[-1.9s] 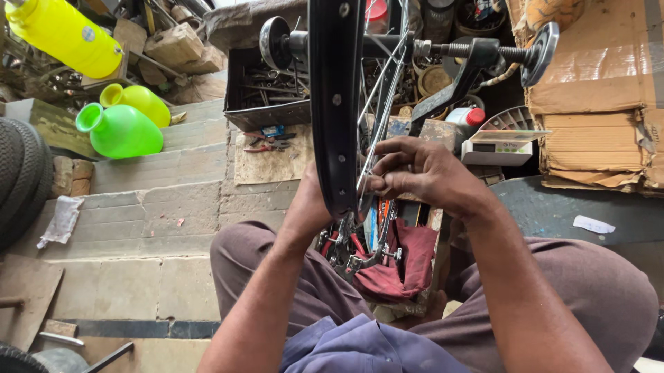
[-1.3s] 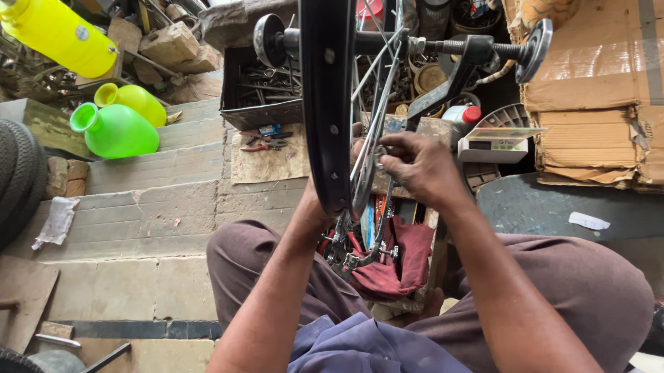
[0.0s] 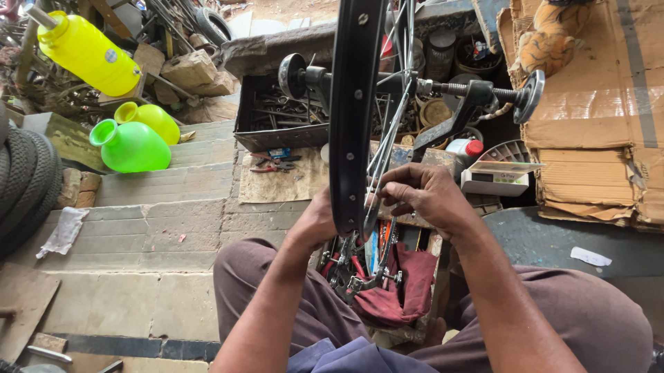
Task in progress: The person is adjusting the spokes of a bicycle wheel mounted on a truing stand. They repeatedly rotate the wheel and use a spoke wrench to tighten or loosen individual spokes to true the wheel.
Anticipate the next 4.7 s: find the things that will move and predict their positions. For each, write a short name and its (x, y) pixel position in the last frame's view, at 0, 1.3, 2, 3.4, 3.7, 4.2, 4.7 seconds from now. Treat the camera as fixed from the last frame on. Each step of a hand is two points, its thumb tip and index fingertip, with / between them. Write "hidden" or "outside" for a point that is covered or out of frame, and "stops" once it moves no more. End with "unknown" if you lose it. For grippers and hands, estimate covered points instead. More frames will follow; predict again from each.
black-rimmed bicycle wheel: (366, 104) (371, 94) (385, 103) (399, 112) (398, 116) (397, 118) (396, 122)
small round metal spoke wrench: (377, 192) (413, 164) hidden hidden hidden hidden hidden
left hand: (370, 198)/(372, 191) (396, 175)/(353, 76) (333, 195)/(334, 180) (355, 236)/(349, 214) (361, 239)/(354, 219) stops
right hand: (388, 188)/(382, 182) (419, 161)/(416, 153) (404, 180)/(420, 173) (409, 173)/(424, 180) (409, 172)/(423, 178) (412, 174)/(422, 183) (410, 173)/(420, 175)

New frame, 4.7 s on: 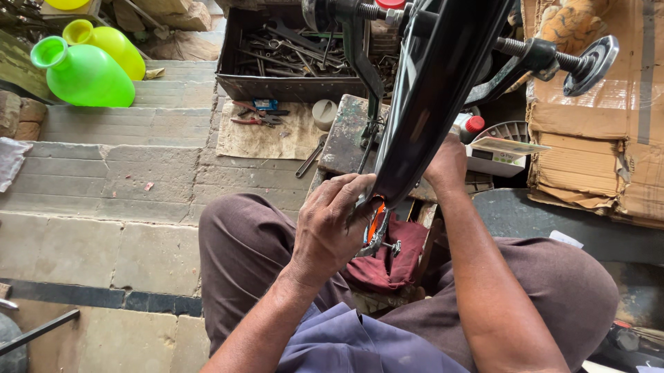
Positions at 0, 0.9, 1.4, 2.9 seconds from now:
black-rimmed bicycle wheel: (438, 78) (439, 78) (438, 74) (419, 77)
left hand: (375, 207)/(372, 179) (376, 198)/(371, 178) (388, 186)/(379, 169) (437, 103)/(407, 39)
right hand: (416, 145)/(425, 149) (414, 145)/(426, 153) (414, 144)/(424, 152) (442, 176)/(447, 178)

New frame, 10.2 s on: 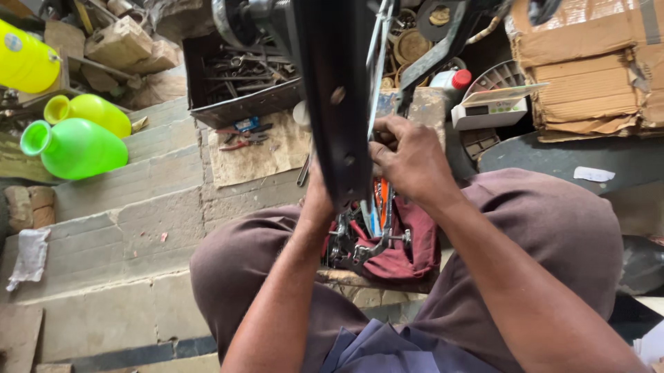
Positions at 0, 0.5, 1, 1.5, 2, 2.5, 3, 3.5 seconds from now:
black-rimmed bicycle wheel: (340, 73) (307, 73) (307, 80) (311, 87) (310, 80) (313, 83) (304, 75) (324, 49)
small round metal spoke wrench: hidden (384, 118) (366, 139) (363, 143) (374, 121) (366, 137) (367, 119) (379, 128)
left hand: (361, 158)/(355, 137) (337, 127)/(350, 112) (347, 129)/(359, 121) (349, 133)/(356, 125) (347, 137)/(349, 118) (351, 128)/(363, 125) (339, 137)/(334, 123) (168, 55)/outside
right hand: (370, 145)/(369, 129) (388, 117)/(382, 106) (370, 140)/(365, 124) (367, 152)/(352, 130) (381, 124)/(371, 107) (364, 144)/(361, 124) (373, 123)/(371, 105) (387, 129)/(382, 116)

